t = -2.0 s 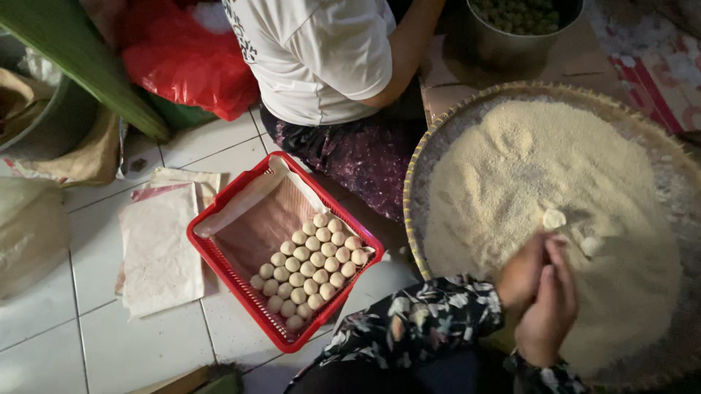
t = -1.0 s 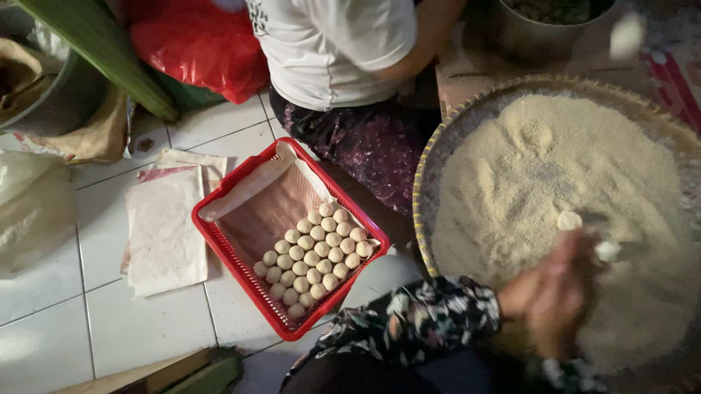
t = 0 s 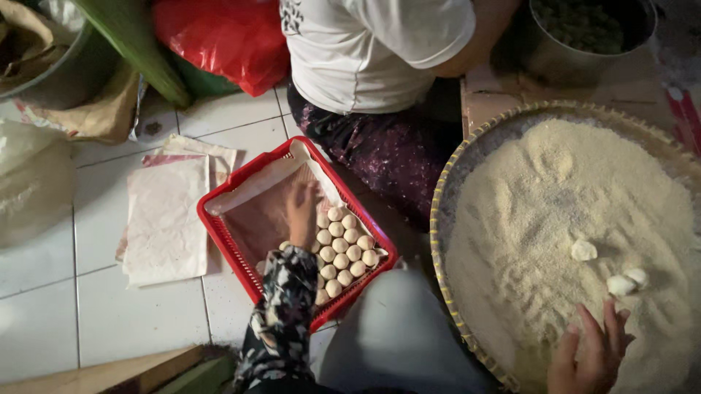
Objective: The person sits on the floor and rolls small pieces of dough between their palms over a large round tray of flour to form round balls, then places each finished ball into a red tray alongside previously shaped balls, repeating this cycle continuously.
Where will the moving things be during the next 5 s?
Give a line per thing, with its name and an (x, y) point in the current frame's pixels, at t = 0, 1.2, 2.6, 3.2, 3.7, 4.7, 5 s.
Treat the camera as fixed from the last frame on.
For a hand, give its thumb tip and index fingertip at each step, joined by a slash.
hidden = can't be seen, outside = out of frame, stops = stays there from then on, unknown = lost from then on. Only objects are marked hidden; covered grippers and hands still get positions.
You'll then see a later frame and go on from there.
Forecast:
pale dough ball: (621, 285) (613, 288) hidden hidden (518, 302) stops
left hand: (316, 188)/(319, 186) (337, 187)/(335, 184) (453, 262)/(452, 221) (450, 260)/(452, 220) (453, 258)/(456, 221) (524, 234)/(564, 246) (512, 234)/(525, 212)
right hand: (567, 327)/(575, 308) (630, 261)/(643, 256) (513, 246)/(531, 229) (533, 264)/(551, 236) (510, 351)/(515, 330) outside outside

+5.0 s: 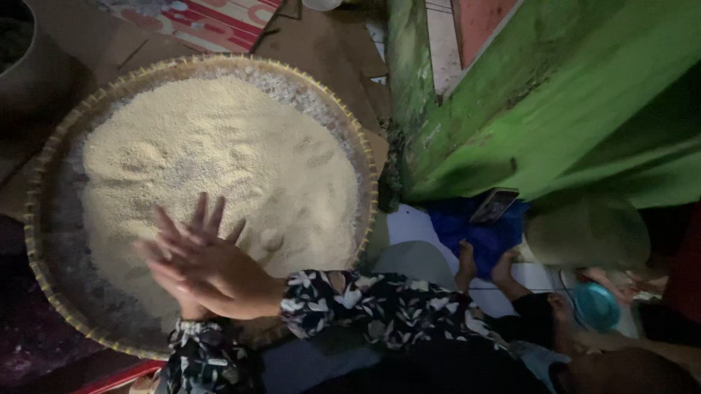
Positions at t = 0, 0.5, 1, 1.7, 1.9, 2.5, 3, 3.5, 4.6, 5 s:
pale dough ball: (272, 239) (272, 239) (272, 239) (272, 239) (272, 239) (291, 234) (284, 235) hidden hidden hidden
left hand: (145, 260)/(149, 221) (156, 254)/(185, 202) (150, 255)/(177, 201) (164, 287)/(185, 264) outside/(104, 364) outside (11, 376)/(10, 359) (182, 253)/(205, 210) (135, 280)/(158, 221) (163, 255)/(182, 210)
right hand: (497, 228)/(455, 219) (520, 226)/(461, 219) (403, 233)/(376, 209) (193, 292)/(160, 281) (236, 245)/(228, 225) (292, 244)/(285, 232) (270, 245)/(269, 241) (222, 250)/(207, 207) (190, 294)/(173, 286) (188, 276)/(173, 270)

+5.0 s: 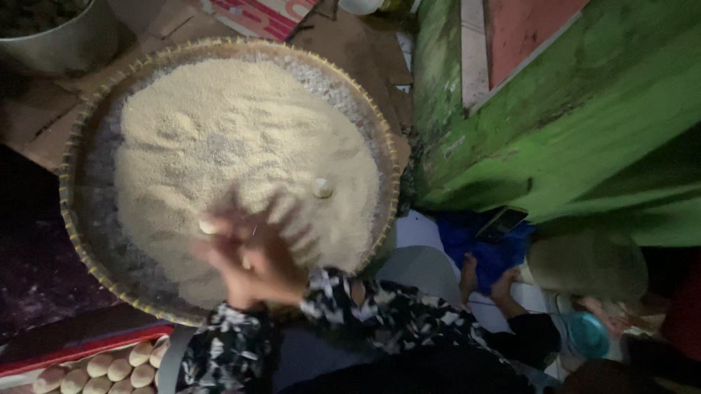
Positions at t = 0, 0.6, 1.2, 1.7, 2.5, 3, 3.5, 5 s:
pale dough ball: (208, 224) (208, 224) (208, 224) (206, 221) (203, 216) (272, 211) (293, 241) hidden
left hand: (200, 224)/(220, 184) (185, 236)/(214, 187) (198, 228)/(223, 186) (214, 221)/(237, 187) outside outside (59, 328)/(15, 334) (177, 215)/(230, 169)
right hand: (220, 247)/(206, 240) (232, 248)/(216, 230) (231, 229)/(218, 196) (231, 251)/(215, 229) (211, 225)/(200, 202) (269, 205)/(260, 208) (279, 217)/(269, 224) (232, 228)/(236, 182)

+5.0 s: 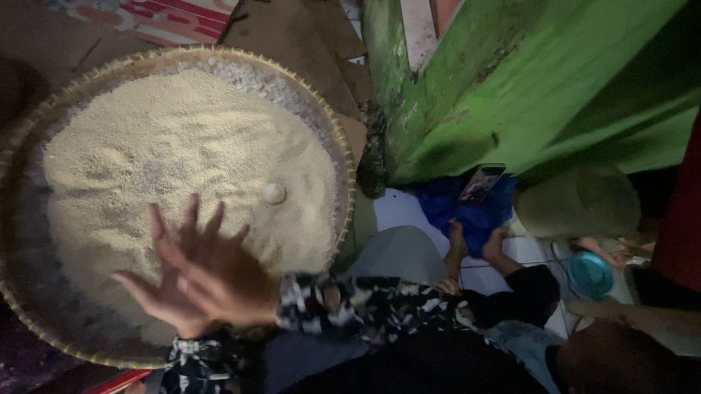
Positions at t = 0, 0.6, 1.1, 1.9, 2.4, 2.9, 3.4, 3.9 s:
pale dough ball: (274, 194) (274, 194) (274, 194) (231, 224) (208, 241) (276, 246) (269, 263) (280, 226)
left hand: (104, 264)/(160, 197) (176, 241)/(202, 197) (192, 245)/(209, 204) outside outside outside (90, 262)/(86, 250) (210, 215)/(220, 202)
right hand: (170, 262)/(167, 211) (207, 276)/(187, 250) (233, 242)/(205, 227) (249, 240)/(238, 218) (176, 230)/(155, 222) (289, 223)/(274, 213) (268, 273)/(265, 256) (273, 239)/(266, 227)

